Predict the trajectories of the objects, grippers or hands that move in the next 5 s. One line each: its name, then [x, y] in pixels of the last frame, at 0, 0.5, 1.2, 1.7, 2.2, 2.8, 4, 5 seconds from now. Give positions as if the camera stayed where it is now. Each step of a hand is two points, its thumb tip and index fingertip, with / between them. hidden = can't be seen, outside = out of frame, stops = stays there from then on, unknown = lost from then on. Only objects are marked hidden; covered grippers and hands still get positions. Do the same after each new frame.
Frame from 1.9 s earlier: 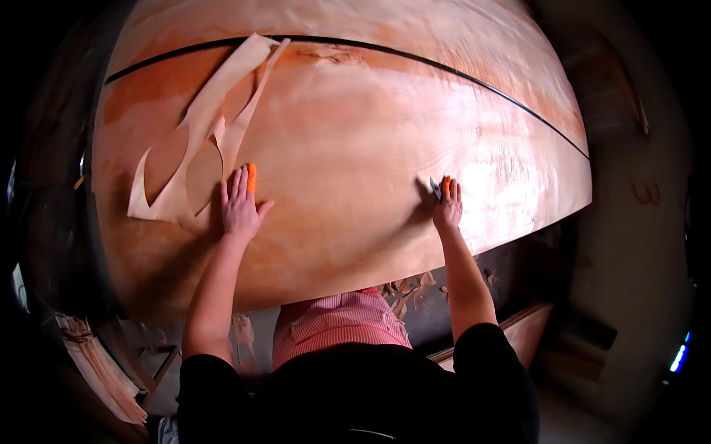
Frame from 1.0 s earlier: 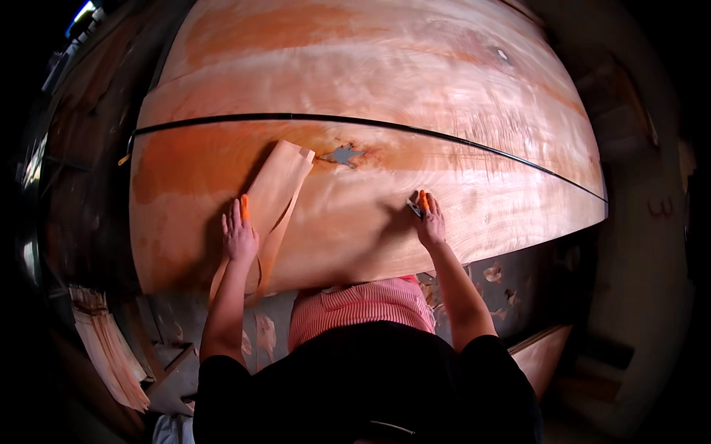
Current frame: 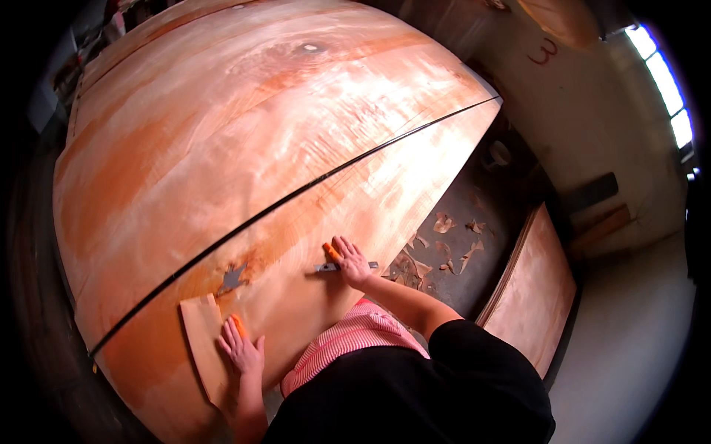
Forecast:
black-handled knife: [342, 266] [314, 238] [270, 200] [313, 250] [291, 263] [283, 261] [265, 285] [263, 286]
veneer offcut with leaf-shaped holes: [211, 350] [215, 345] [147, 375] [168, 293] [212, 279] [210, 283] [206, 271] [206, 278]
large veneer sheet: [294, 261] [246, 269] stops
long black bar: [300, 191] [316, 203] [201, 170] stops
left hand: [260, 338]/[234, 321] [213, 355]/[196, 344] [112, 398]/[107, 395] [197, 285]/[192, 270] [260, 294]/[256, 279] [232, 302]/[207, 296] [253, 349]/[226, 347] [226, 330]/[222, 325]
right hand: [343, 263]/[329, 245] [317, 245]/[313, 229] [256, 194]/[250, 195] [301, 248]/[294, 250] [281, 265]/[274, 266] [272, 263]/[271, 269] [267, 275]/[245, 274] [257, 286]/[241, 288]

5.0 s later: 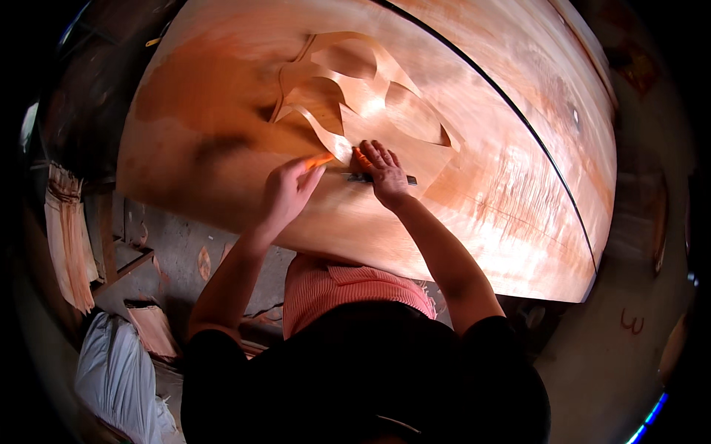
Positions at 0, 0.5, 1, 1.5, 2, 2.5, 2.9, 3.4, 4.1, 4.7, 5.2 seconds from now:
black-handled knife: [378, 179] [399, 203] [423, 193] [360, 157] [348, 157] [405, 187] [435, 171] [368, 140] [413, 150] [420, 197] [440, 207]
left hand: [325, 169]/[324, 159] [356, 145]/[356, 126] [344, 137]/[343, 114] [339, 135]/[343, 114] [340, 139]/[346, 116] [350, 147]/[347, 117] stops
right hand: [373, 171]/[361, 154] [400, 195]/[392, 173] [425, 195]/[427, 170] [368, 171]/[369, 144] [353, 177]/[355, 156] [433, 192]/[400, 182] [456, 177]/[430, 166] [402, 141]/[373, 136] [432, 162]/[415, 144] [418, 222]/[427, 192] [434, 213]/[454, 194]

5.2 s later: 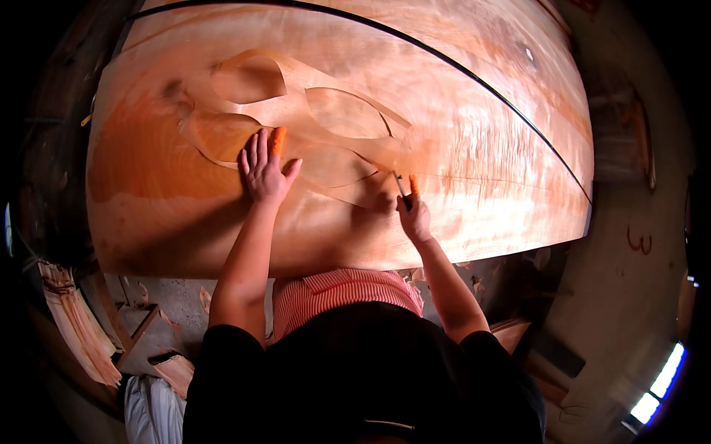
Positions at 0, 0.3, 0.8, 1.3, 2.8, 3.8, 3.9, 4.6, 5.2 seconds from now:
black-handled knife: [403, 193] [408, 147] [345, 265] [293, 336] [387, 149] [457, 125] [458, 131] [399, 187] [373, 155]
veneer offcut with leaf-shaped holes: [293, 124] [293, 124] [281, 132] [233, 203] hidden hidden hidden hidden hidden
pale leaf-shaped veneer patch: [336, 165] [336, 165] [336, 165] [336, 165] [368, 102] [446, 110] [447, 115] [353, 195] [328, 165]
orange knotted veneer piece: hidden hidden hidden hidden [339, 170] [380, 169] [383, 180] [378, 231] [378, 231]
right hand: [399, 201]/[414, 176] [392, 153]/[398, 153] [342, 263]/[347, 252] [307, 326]/[308, 323] [377, 136]/[375, 135] [431, 132]/[437, 135] [431, 138]/[437, 141] [382, 202]/[387, 191] [364, 170]/[365, 168]

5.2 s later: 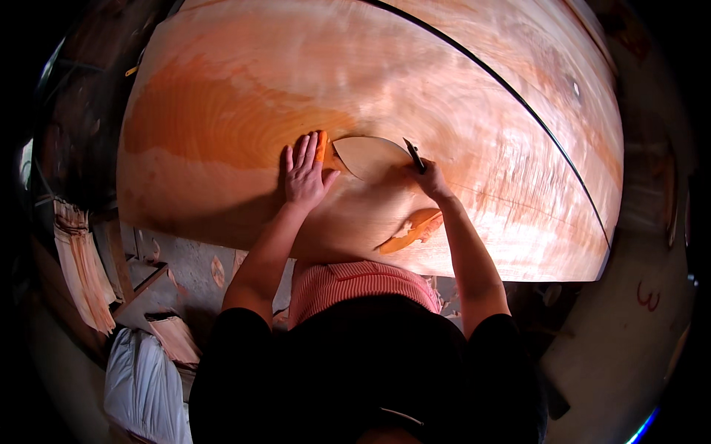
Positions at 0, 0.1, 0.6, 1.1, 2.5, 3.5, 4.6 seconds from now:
black-handled knife: [416, 158] [411, 154] [412, 151] [412, 148] [415, 189] [414, 188] [428, 228]
left hand: [336, 171]/[321, 138] [335, 171]/[320, 138] [334, 170]/[319, 139] [337, 176]/[330, 150] unknown
right hand: [405, 171]/[406, 169] [403, 167]/[405, 165] [405, 165]/[408, 163] [405, 163]/[406, 162] [421, 198]/[424, 199] [421, 199]/[424, 200] [423, 241]/[427, 240]

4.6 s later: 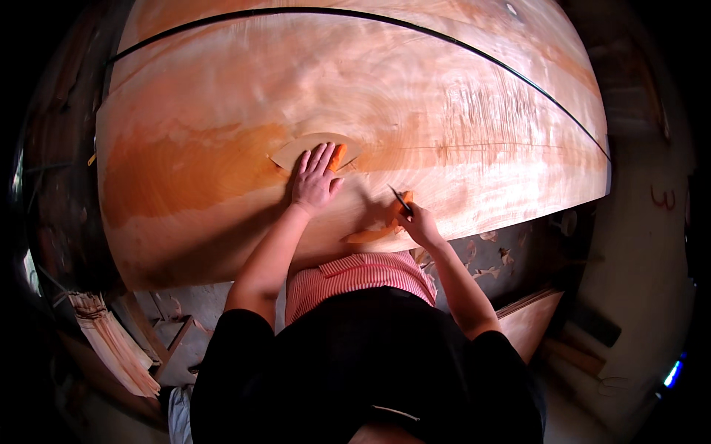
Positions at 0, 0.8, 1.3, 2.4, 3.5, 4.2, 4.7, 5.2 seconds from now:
black-handled knife: [401, 202] hidden [682, 297] [513, 231] [574, 214] [435, 214] [379, 158] [407, 173]
long white tape strip: hidden hidden hidden [572, 170] [558, 179] [417, 235] [374, 214] [394, 191]
left hand: [341, 179]/[336, 160] [339, 176]/[336, 143] unknown

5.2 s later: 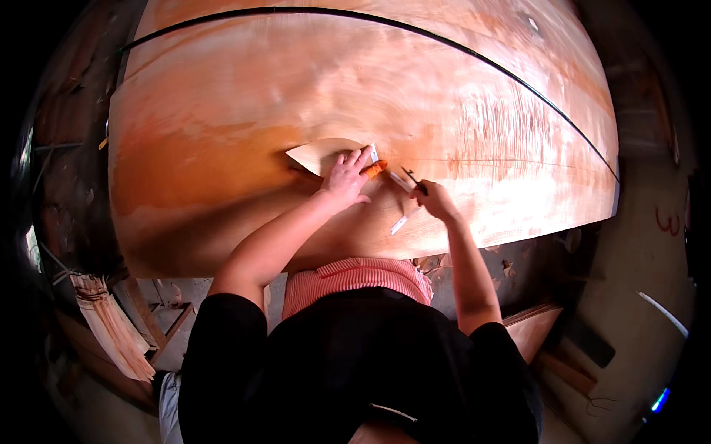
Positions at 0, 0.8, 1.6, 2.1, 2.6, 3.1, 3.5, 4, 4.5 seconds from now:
black-handled knife: [417, 183] [342, 140] [362, 193] [348, 194] [374, 198] [317, 170] [315, 167] [312, 168] [319, 183]
long white tape strip: [402, 200] [359, 183] [343, 195] [335, 191] [358, 202] [296, 157] [294, 154] [297, 168] [305, 180]
left hand: [366, 198]/[379, 167] [316, 166]/[321, 148] [325, 206]/[322, 177] [321, 209]/[330, 185] [297, 183]/[285, 159] [288, 183]/[278, 158] [287, 185]/[280, 162] [285, 184]/[284, 166] [284, 197]/[287, 175]
right hand: [412, 192]/[413, 195] [332, 151]/[333, 156] [351, 204]/[349, 207] [340, 198]/[342, 205] [360, 201]/[357, 207] [304, 163]/[303, 171] [300, 163]/[297, 171] [298, 164]/[297, 172] [306, 192]/[308, 193]

